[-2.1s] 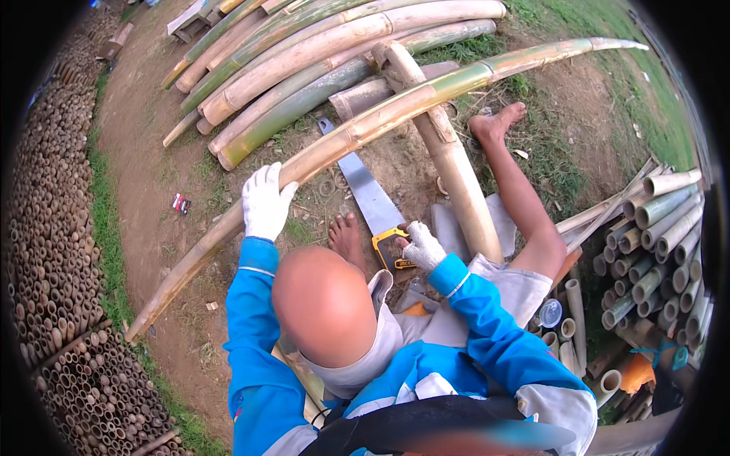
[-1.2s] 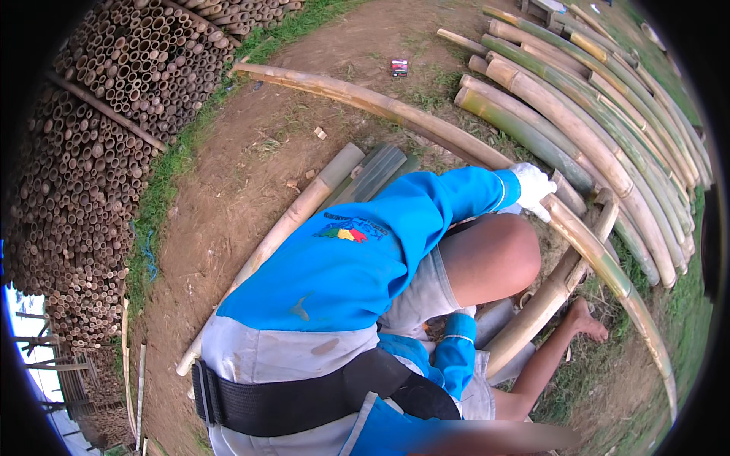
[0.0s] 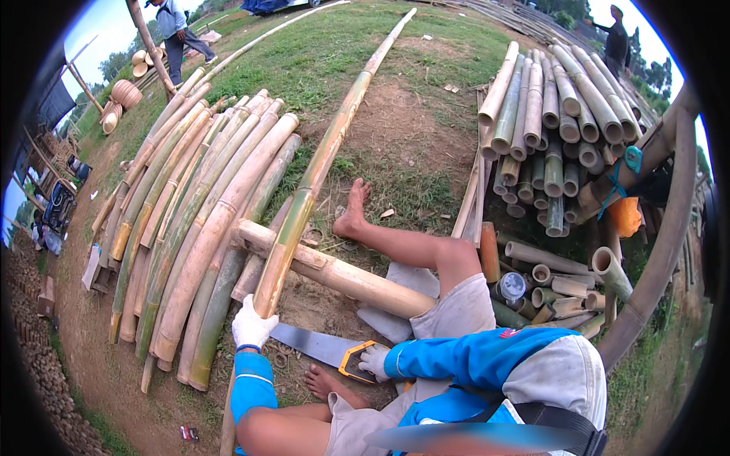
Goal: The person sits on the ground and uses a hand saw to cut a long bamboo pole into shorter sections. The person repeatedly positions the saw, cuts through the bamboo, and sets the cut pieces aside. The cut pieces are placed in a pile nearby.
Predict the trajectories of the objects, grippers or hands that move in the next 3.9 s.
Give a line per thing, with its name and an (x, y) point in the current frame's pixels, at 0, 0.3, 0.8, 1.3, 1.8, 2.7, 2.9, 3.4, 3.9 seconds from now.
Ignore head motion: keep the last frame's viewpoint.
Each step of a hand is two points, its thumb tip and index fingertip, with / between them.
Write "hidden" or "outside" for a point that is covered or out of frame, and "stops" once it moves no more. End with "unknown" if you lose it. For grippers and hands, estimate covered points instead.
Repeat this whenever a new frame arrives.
hand saw with yellow and black handle: (326, 348) (324, 348) (402, 331) (339, 292) (323, 313) (281, 303) (329, 318) (289, 310) (381, 332)
split green bamboo section: (234, 399) (232, 397) (230, 435) (231, 432) (231, 429) (230, 426) (230, 426) (232, 421) (236, 413)
left hand: (275, 319)/(251, 297) (267, 348)/(241, 324) (264, 368)/(236, 346) (265, 362)/(238, 345) (266, 362)/(238, 346) (264, 362)/(238, 345) (265, 364)/(239, 346) (274, 362)/(235, 341) (269, 335)/(245, 320)
right hand: (379, 379)/(362, 368) (379, 379)/(359, 372) (457, 350)/(443, 334) (402, 321)/(387, 305) (373, 340)/(362, 325) (325, 333)/(315, 317) (375, 344)/(367, 336) (332, 335)/(316, 317) (414, 352)/(397, 329)

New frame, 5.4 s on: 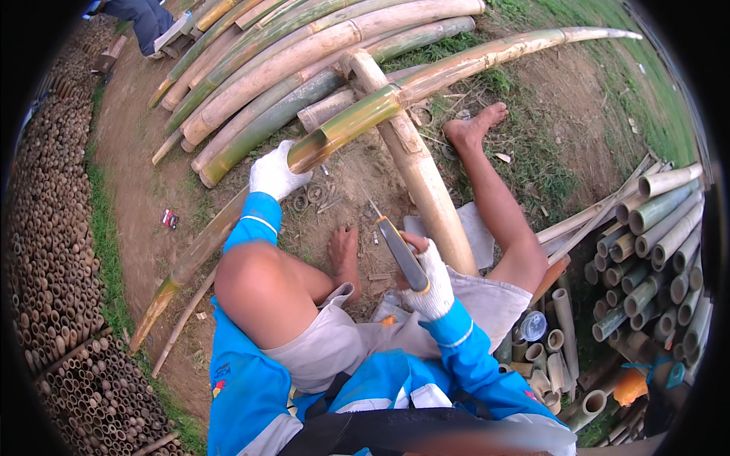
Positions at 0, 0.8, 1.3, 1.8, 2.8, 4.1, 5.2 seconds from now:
hand saw with yellow and black handle: (380, 218) (342, 160) (362, 180) (393, 238) (355, 179) (370, 196) (339, 150)
split green bamboo section: (222, 225) (218, 231) (218, 235) (222, 232) (219, 235) (219, 233) (214, 237)
right hand: (394, 280)/(398, 238) (364, 211)/(364, 179) (383, 235)/(383, 198) (419, 313)/(428, 282) (376, 226)/(378, 196) (397, 256)/(398, 224) (362, 205)/(362, 171)

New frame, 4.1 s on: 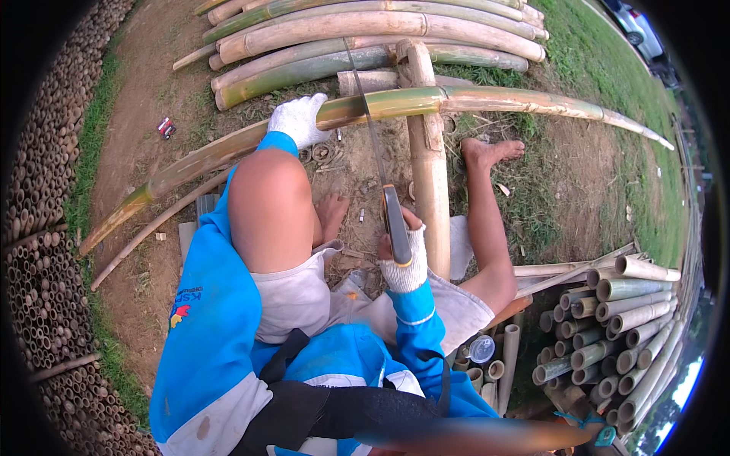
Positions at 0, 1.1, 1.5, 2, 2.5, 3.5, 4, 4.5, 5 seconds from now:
hand saw with yellow and black handle: (382, 171) (370, 119) (393, 214) (395, 231) (379, 155) (392, 220) (375, 144) (394, 215) (398, 255)
split green bamboo section: (217, 154) (210, 155) (215, 157) (215, 157) (209, 157) (119, 208) (128, 201) (114, 220) (129, 206)
left hand: (330, 127)/(322, 102) (329, 127)/(323, 100) (331, 129)/(320, 103) (329, 130)/(322, 105) (330, 129)/(321, 104) (343, 132)/(337, 97) (350, 129)/(346, 108) stops
right hand: (385, 237)/(399, 206) (370, 177)/(383, 146) (393, 279)/(412, 251) (398, 299)/(409, 272) (379, 208)/(393, 183) (396, 298)/(405, 275) (374, 206)/(386, 173) (397, 272)/(409, 246) (389, 296)/(411, 266)

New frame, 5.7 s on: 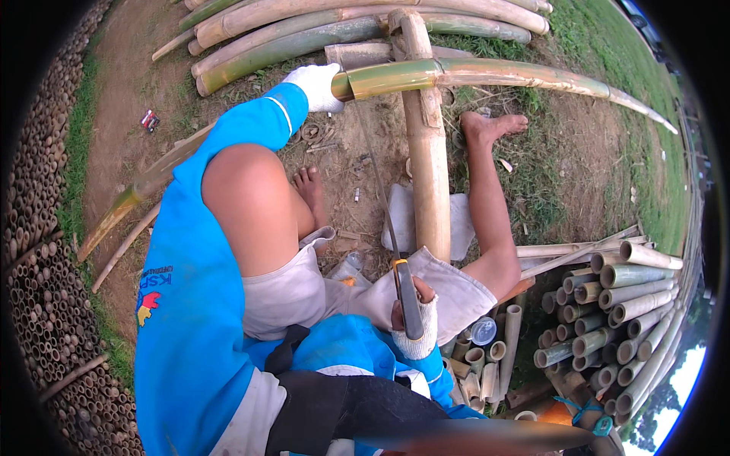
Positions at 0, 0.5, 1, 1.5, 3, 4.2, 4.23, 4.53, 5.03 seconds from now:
hand saw with yellow and black handle: (391, 234) (375, 185) (362, 119) (364, 132) (376, 182) (371, 174) (374, 191) (375, 178) (394, 257)
right hand: (396, 295)/(405, 274) (381, 239)/(391, 212) (361, 173)/(374, 142) (365, 183)/(377, 150) (382, 230)/(389, 201) (382, 217)/(393, 192) (385, 238)/(397, 213) (379, 231)/(393, 201) (390, 290)/(401, 266)

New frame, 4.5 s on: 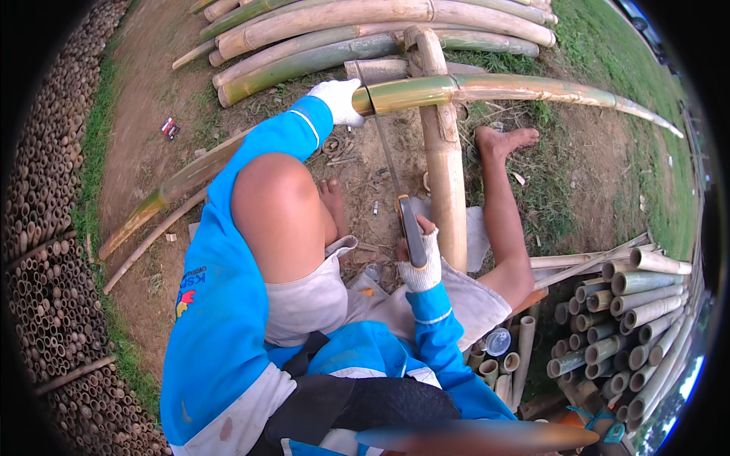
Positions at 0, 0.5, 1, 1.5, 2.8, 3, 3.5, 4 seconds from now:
hand saw with yellow and black handle: (398, 188) (415, 265) (404, 217) (381, 133) (363, 163) (354, 147) stops
split green bamboo section: (214, 164) (209, 165) (208, 165) (205, 169) (197, 201) (199, 205) (233, 196) (231, 203)
left hand: (360, 120)/(355, 93) (359, 121)/(356, 95) (360, 120)/(356, 94) (358, 119)/(354, 92) (368, 172)/(374, 138) (375, 176)/(381, 132) (214, 193)/(192, 202) (171, 204)/(181, 208)
right hand: (399, 242)/(412, 212) (409, 299)/(420, 275) (394, 258)/(408, 229) (376, 184)/(388, 157) (369, 222)/(379, 202) (410, 160)/(397, 155) (415, 123)/(406, 124) (415, 130)/(409, 131)

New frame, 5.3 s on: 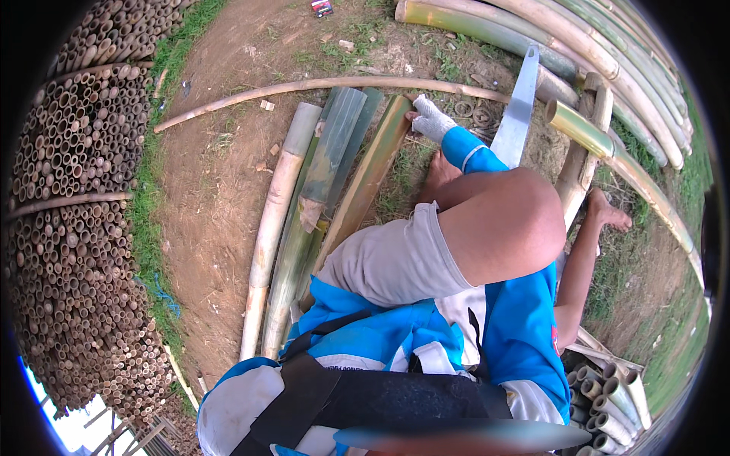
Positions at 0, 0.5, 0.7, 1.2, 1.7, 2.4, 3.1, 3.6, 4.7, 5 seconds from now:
left hand: (292, 291)/(304, 290) (333, 230)/(330, 228) (394, 145)/(389, 128) (581, 118)/(590, 106) (541, 123)/(577, 121) (534, 117)/(564, 105) (538, 120)/(561, 104) (544, 101)/(551, 98) stops
right hand: (404, 114)/(405, 102) (501, 183)/(498, 160) (564, 214)/(572, 209) (541, 213)/(565, 214) (540, 212)/(565, 213) (566, 340)/(579, 352) (514, 358)/(528, 347) outside/(626, 434) (588, 440)/(641, 412) (587, 441)/(638, 412)

